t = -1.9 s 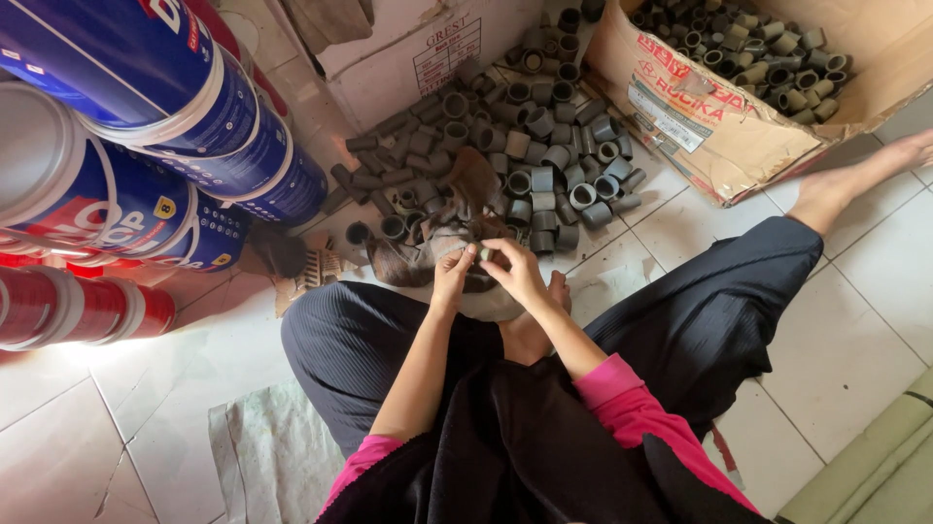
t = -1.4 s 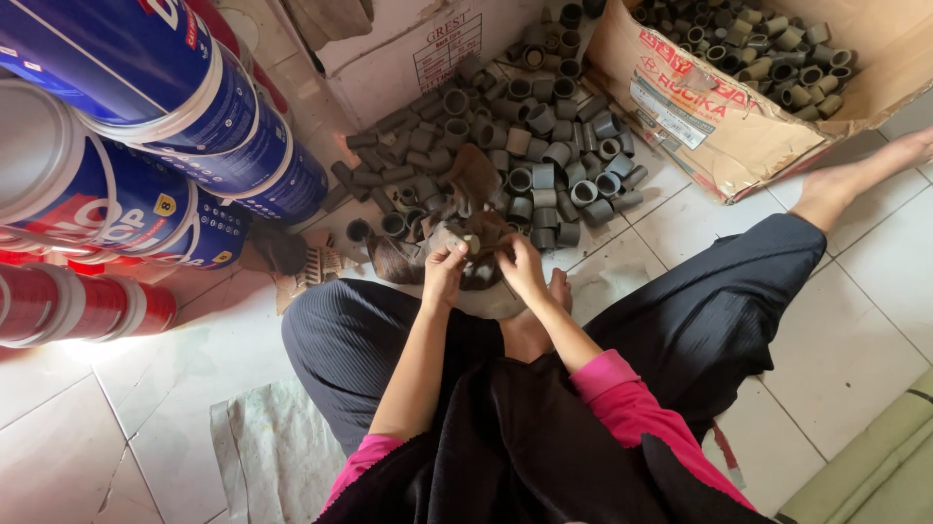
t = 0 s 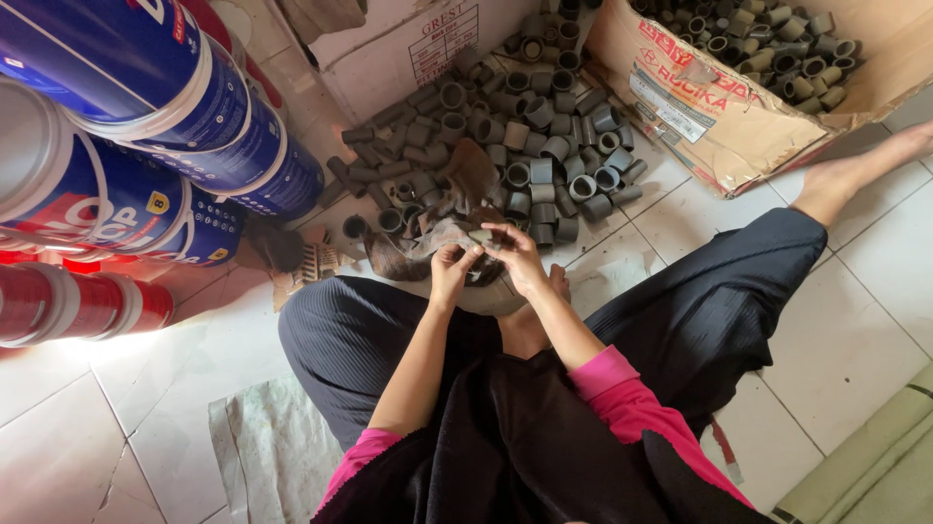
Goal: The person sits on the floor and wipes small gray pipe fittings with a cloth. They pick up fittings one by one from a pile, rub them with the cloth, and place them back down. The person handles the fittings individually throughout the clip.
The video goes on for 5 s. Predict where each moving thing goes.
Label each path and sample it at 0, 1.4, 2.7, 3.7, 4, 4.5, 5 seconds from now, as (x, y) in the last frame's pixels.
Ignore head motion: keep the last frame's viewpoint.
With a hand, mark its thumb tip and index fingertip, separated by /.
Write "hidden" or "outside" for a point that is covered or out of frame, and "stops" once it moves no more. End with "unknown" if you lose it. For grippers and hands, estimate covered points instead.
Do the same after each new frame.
small beige-gray pipe fitting: (480, 237) (479, 253) hidden hidden hidden (489, 242) (507, 258)
left hand: (484, 249)/(470, 262) (485, 252)/(470, 267) (475, 242)/(475, 254) (503, 265)/(494, 263) (496, 262)/(481, 262) (444, 231)/(469, 259) (499, 253)/(496, 262)
right hand: (478, 249)/(484, 224) (499, 242)/(495, 229) (479, 260)/(482, 233) (500, 231)/(497, 236) (497, 239)/(496, 239) (486, 254)/(489, 230) (503, 237)/(505, 237)

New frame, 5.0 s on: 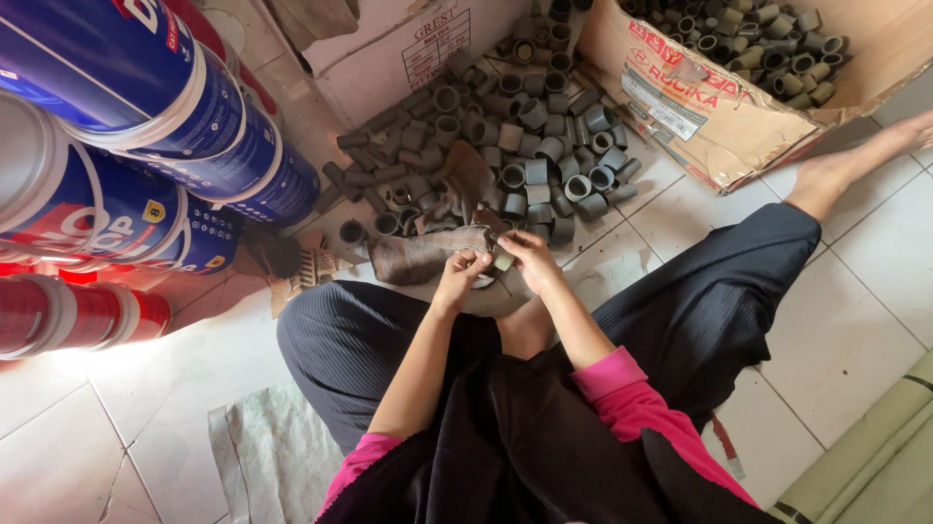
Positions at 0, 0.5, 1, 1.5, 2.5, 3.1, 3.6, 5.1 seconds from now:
brown wiping cloth: (442, 240) (437, 240) (436, 239) (436, 238) (456, 234) (458, 228) (453, 229) (502, 150)
small beige-gray pipe fitting: (503, 259) (477, 254) (490, 240) (464, 248) (538, 203) hidden hidden hidden
left hand: (494, 254)/(491, 263) (467, 244)/(473, 250) (483, 249)/(475, 239) (467, 243)/(461, 233) (448, 238)/(451, 233) (472, 250)/(468, 237) (465, 250)/(459, 237) (428, 133)/(419, 119)
right hand: (498, 238)/(500, 238) (479, 266)/(479, 233) (487, 247)/(506, 227) (478, 277)/(472, 255) (535, 212)/(546, 194) (613, 160)/(613, 142) (494, 256)/(491, 250) (598, 127)/(598, 122)

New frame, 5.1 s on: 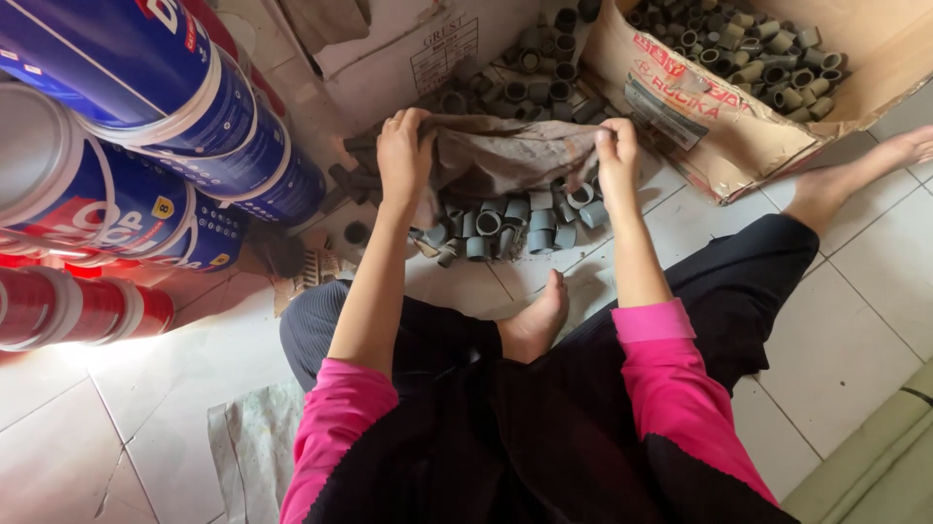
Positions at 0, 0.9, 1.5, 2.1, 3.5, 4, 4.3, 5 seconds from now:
brown wiping cloth: (507, 153) (495, 190) (496, 184) (493, 181) (471, 206) stops
small gray pipe fitting: hidden hidden hidden (511, 220) (458, 265) (458, 258) (463, 258) (475, 257)
left hand: (435, 135)/(428, 121) (449, 214)/(451, 221) (436, 218)/(440, 222) (529, 215)/(514, 206) (471, 258)/(473, 256) (464, 255)/(468, 245) (485, 271)/(482, 266) (467, 257)/(475, 259)
right hand: (601, 133)/(602, 127) (625, 206)/(621, 206) (580, 195)/(590, 198) (561, 205)/(563, 206) (474, 261)/(471, 249) (475, 252)/(482, 261) (492, 244)/(484, 257) (481, 254)/(482, 245)

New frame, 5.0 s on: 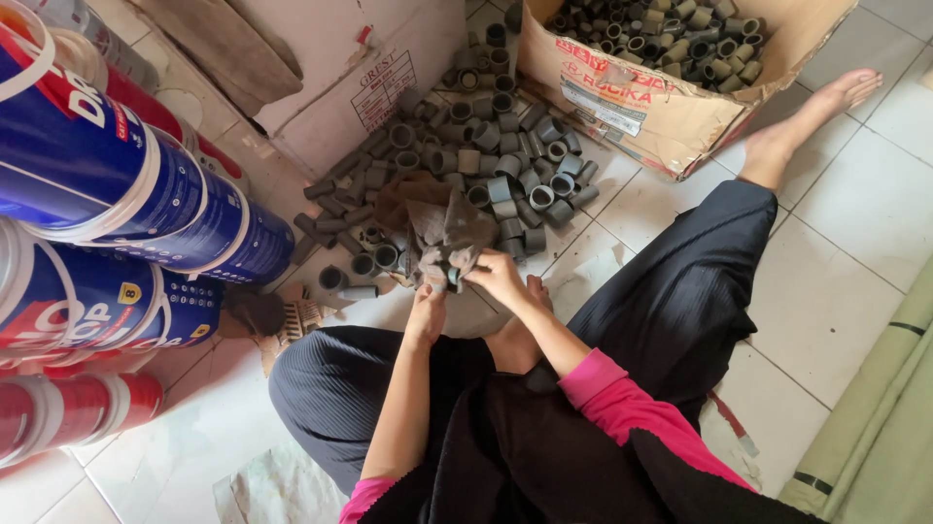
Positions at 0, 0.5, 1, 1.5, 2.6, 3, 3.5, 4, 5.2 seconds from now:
left hand: (445, 278)/(453, 278) (439, 270)/(445, 290) (463, 280)/(462, 285) (461, 283)/(451, 281) (467, 279)/(469, 283) (468, 289)/(446, 288) (437, 266)/(447, 262) (426, 270)/(436, 266) (456, 284)/(452, 278)
right hand: (457, 273)/(456, 263) (444, 307)/(447, 295) (463, 272)/(468, 271) (462, 271)/(462, 271) (459, 270)/(464, 262) (454, 281)/(452, 262) (462, 273)/(462, 258) (452, 306)/(449, 288) (457, 290)/(463, 291)

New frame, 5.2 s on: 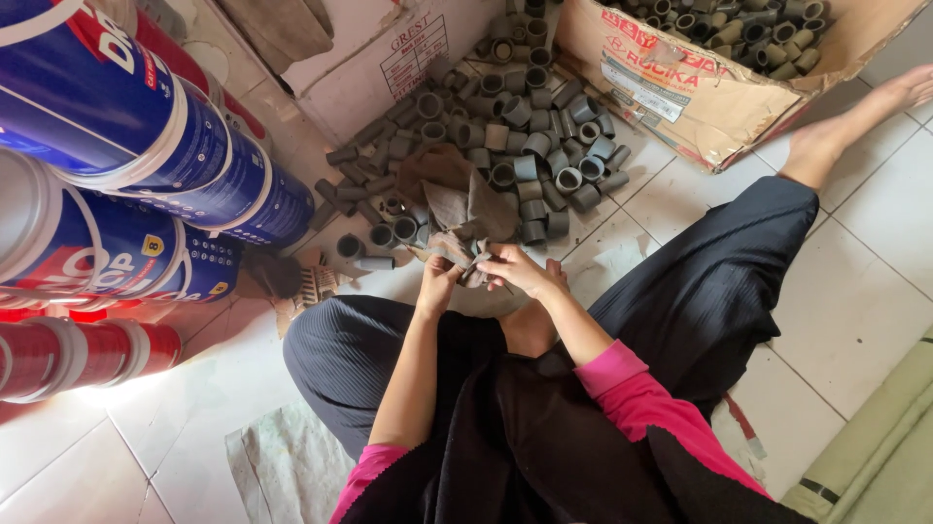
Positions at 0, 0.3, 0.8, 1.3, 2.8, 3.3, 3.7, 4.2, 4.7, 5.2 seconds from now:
brown wiping cloth: (456, 207) (457, 204) (454, 194) (456, 200) (461, 84) (437, 206) (424, 202) (412, 190) (408, 183) (411, 182)
small gray pipe fitting: (475, 266) (466, 260) (453, 251) (457, 265) hidden hidden hidden hidden hidden hidden
left hand: (474, 260)/(470, 254) (459, 247)/(460, 254) (435, 236)/(450, 237) (446, 249)/(456, 259) (420, 91)/(394, 48) (399, 228)/(384, 217) (412, 215)/(403, 203) (419, 201)/(416, 193) (418, 190)/(416, 187) (413, 190)/(412, 183)
right hand: (475, 266)/(481, 268) (483, 261)/(490, 263) (471, 251)/(471, 247) (462, 271)/(459, 250) (545, 87)/(559, 59) (482, 197)/(494, 170) (466, 182)/(463, 165) (450, 75)/(461, 61) (442, 67)/(459, 50) (479, 104)/(489, 86)

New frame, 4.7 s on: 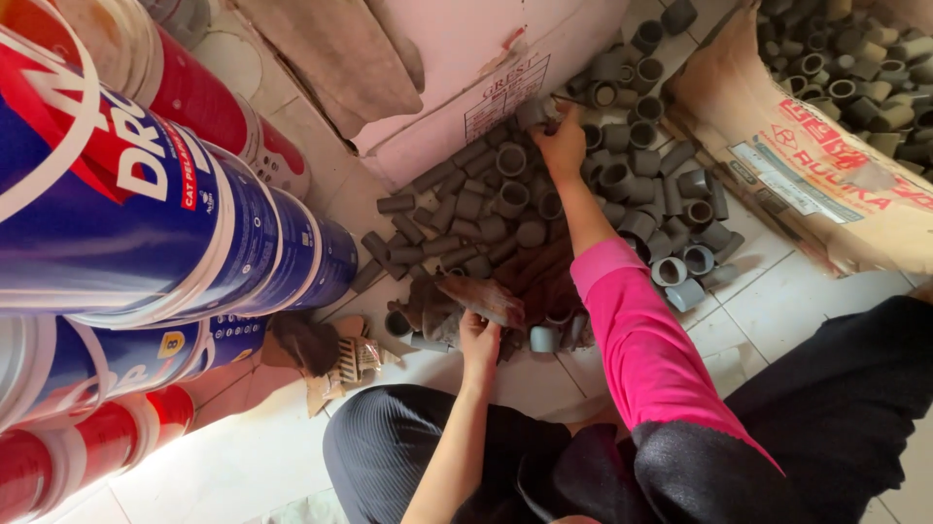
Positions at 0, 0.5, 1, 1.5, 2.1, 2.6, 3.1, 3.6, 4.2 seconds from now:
brown wiping cloth: (488, 291) (500, 303) (501, 329) (539, 367) (529, 330) (533, 358) (534, 346) (528, 360) (529, 351)
small beige-gray pipe fitting: hidden (587, 185) (577, 303) (579, 397) (552, 382) (532, 370) (531, 366) (554, 368) hidden
left hand: (501, 303)/(498, 297) (500, 313)/(500, 304) (531, 339)/(534, 336) (582, 408)/(579, 409) (527, 357)/(526, 367) (546, 373)/(549, 378) (532, 357)/(538, 367) (533, 370)/(531, 387) (536, 364)/(538, 379)
right hand: (533, 130)/(557, 111) (580, 191)/(594, 170) (588, 312)/(591, 286) (594, 407)/(588, 402) (594, 316)/(602, 313) (578, 415)/(572, 402) (558, 387)/(560, 375) (571, 396)/(577, 382) (552, 385)/(562, 358)

